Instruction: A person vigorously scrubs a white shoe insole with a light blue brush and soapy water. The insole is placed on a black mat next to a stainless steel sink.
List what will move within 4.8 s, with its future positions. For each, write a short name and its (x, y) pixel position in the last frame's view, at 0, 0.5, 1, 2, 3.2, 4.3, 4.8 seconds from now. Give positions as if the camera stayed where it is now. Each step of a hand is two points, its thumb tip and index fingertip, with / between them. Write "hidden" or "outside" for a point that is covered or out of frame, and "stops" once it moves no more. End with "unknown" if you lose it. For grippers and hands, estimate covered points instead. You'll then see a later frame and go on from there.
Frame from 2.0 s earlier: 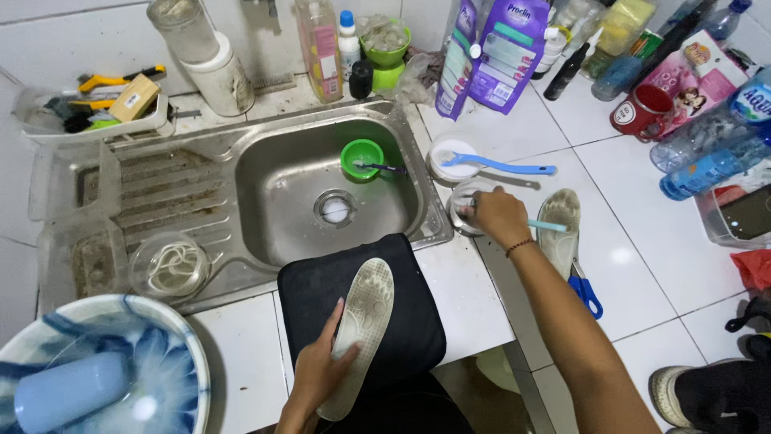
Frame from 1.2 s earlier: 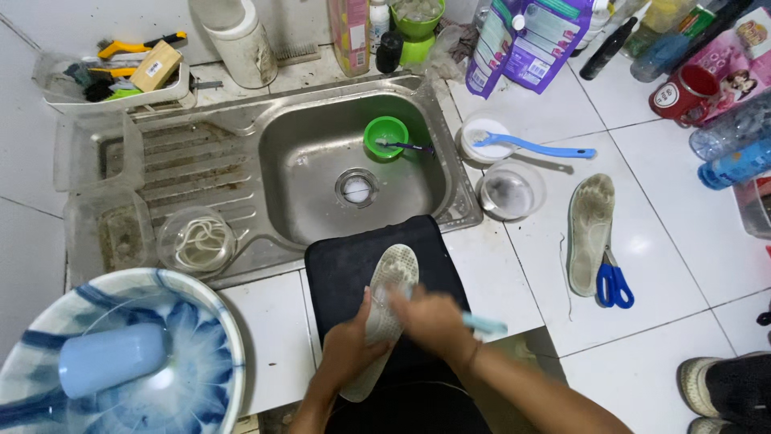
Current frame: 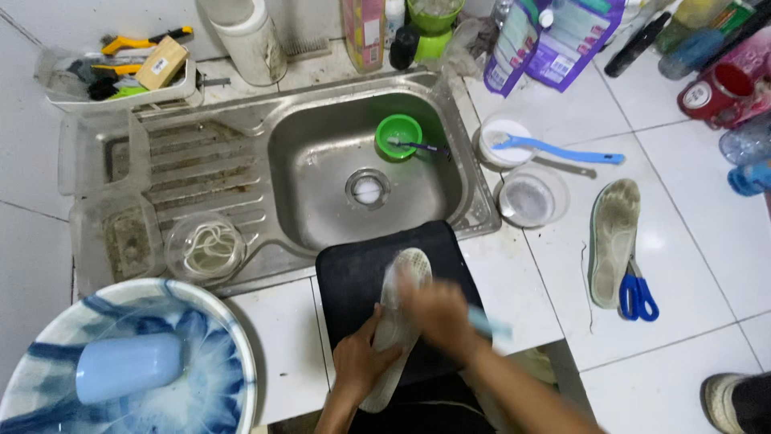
light blue scrub brush: (453, 307) (444, 338) (459, 335) (468, 362) (468, 367) (445, 283) (438, 309)
left hand: (402, 347)/(377, 303) (402, 342)/(378, 314) (403, 342)/(377, 302) (406, 341)/(378, 302) (404, 340)/(378, 300) (402, 333)/(355, 294) (403, 333)/(351, 293)
right hand: (411, 288)/(403, 264) (411, 324)/(394, 292) (421, 313)/(413, 277) (431, 338)/(418, 308) (427, 337)/(414, 311) (392, 271)/(401, 247) (389, 300)/(386, 279)

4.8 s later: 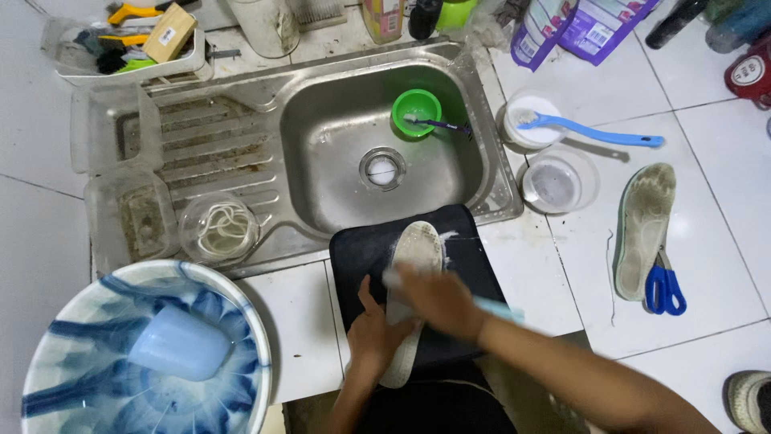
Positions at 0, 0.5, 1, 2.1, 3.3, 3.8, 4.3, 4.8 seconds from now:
white shoe insole: (405, 306) (406, 303) (408, 301) (409, 300) (417, 317) (417, 314) (404, 310) (400, 301)
light blue scrub brush: (454, 298) (455, 320) (476, 276) (483, 313) (652, 260) (601, 201) (493, 324) (472, 283)
left hand: (417, 320)/(364, 278) (414, 322)/(364, 276) (412, 317)/(389, 277) (414, 318)/(391, 276) (422, 320)/(405, 279) (427, 297)/(417, 266) (443, 295)/(427, 261) (436, 293)/(421, 253)
right hand: (404, 287)/(401, 266) (398, 302)/(392, 286) (420, 255)/(439, 233) (438, 280)/(445, 306) (620, 216)/(613, 213) (538, 177)/(562, 185) (444, 294)/(449, 265) (435, 261)/(442, 238)

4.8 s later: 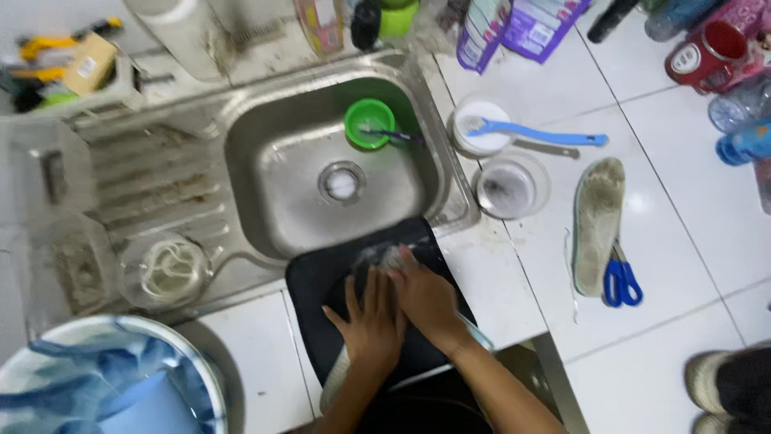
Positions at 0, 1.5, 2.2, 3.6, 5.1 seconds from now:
white shoe insole: (367, 328) (378, 326) (379, 346) (384, 330) (382, 336)
light blue scrub brush: (438, 301) (448, 302) (435, 313) (454, 275) (436, 311)
left hand: (404, 314)/(384, 275) (384, 329)/(352, 309) (374, 329)/(364, 343) (378, 332)/(369, 342) (379, 333)/(371, 343)
right hand: (399, 282)/(406, 257) (391, 277)/(409, 255) (380, 279)/(393, 286) (379, 275)/(406, 262) (375, 290)/(396, 295)

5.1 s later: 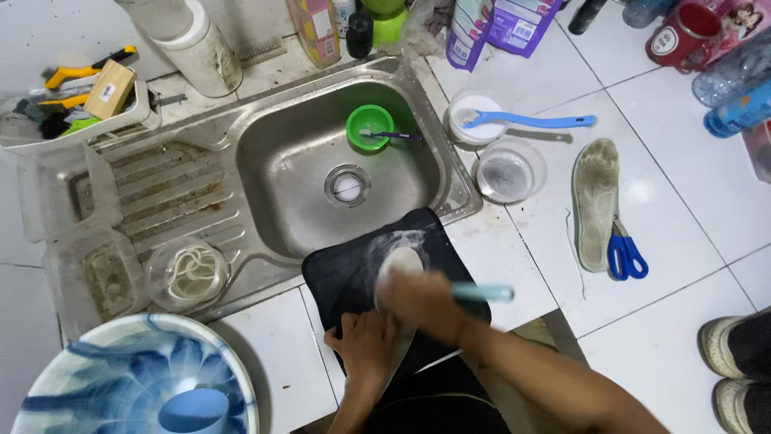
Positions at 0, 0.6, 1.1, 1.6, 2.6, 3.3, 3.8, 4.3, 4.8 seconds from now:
white shoe insole: (395, 323) (397, 321) (397, 319) (399, 320) (411, 304) stops
light blue scrub brush: (446, 291) (466, 310) (466, 289) (464, 308) (549, 223) (577, 208) (460, 320) (459, 308) (476, 273)
left hand: (392, 320)/(385, 330) (392, 317)/(381, 330) (393, 316)/(386, 329) (392, 320)/(387, 336) (403, 301)/(390, 315) (416, 345)/(384, 301) (415, 347)/(379, 301) stops
right hand: (386, 275)/(406, 279) (397, 294)/(417, 296) (403, 270)/(427, 274) (398, 288)/(417, 283) (502, 195)/(523, 168) (514, 176)/(517, 182) (395, 304)/(409, 311) (401, 286)/(419, 287) (412, 259)/(426, 287)

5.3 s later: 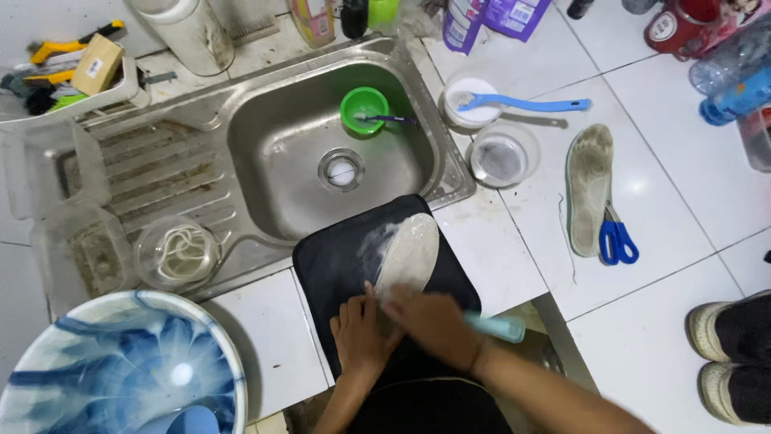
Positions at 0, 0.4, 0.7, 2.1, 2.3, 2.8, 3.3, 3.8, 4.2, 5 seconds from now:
light blue scrub brush: (455, 318) (466, 269) (460, 270) (470, 278) (482, 278) (473, 319) (483, 258) (488, 245) (471, 299) (479, 266)
left hand: (402, 328)/(366, 285) (402, 325)/(366, 284) (403, 324)/(366, 285) (401, 322)/(365, 284) (404, 322)/(367, 286) (402, 324)/(367, 285) (403, 318)/(367, 283) (402, 323)/(365, 285) (391, 317)/(366, 283) (380, 307)/(374, 274)
right hand: (403, 300)/(399, 292) (405, 265)/(411, 246) (404, 265)/(403, 255) (407, 261)/(421, 246) (422, 270)/(429, 257) (423, 294)/(421, 286) (422, 255)/(428, 244) (431, 225)/(450, 212) (424, 288)/(418, 258) (428, 267)/(419, 251)

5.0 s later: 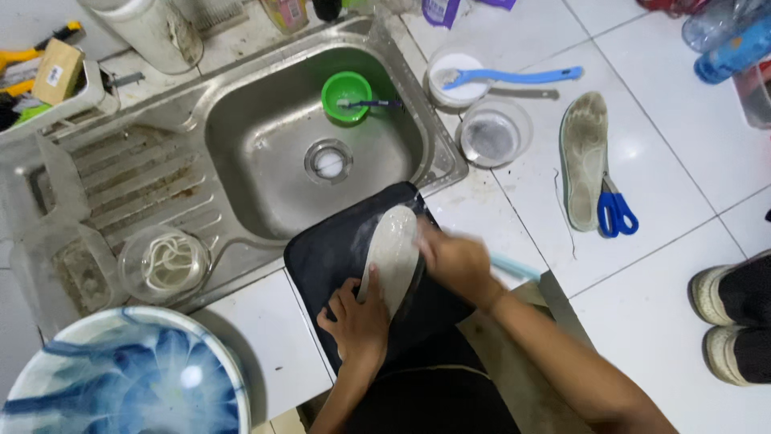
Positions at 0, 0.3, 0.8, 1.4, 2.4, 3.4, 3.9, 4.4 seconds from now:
light blue scrub brush: (477, 254) (476, 260) (446, 304) (449, 290) (426, 271) (417, 268) (438, 320) (435, 269)
left hand: (380, 302)/(371, 269) (371, 298)/(371, 274) (366, 308)/(357, 278) (369, 306)/(360, 279) (363, 296)/(358, 281) (365, 301)/(357, 279) (349, 303)/(349, 287) (345, 301)/(349, 304)
right hand: (426, 258)/(415, 243) (420, 270)/(416, 257) (406, 302)/(398, 297) (393, 277)/(387, 248) (384, 272)/(375, 243) (373, 271)/(371, 241) (393, 314)/(375, 276) (385, 275)/(384, 262)

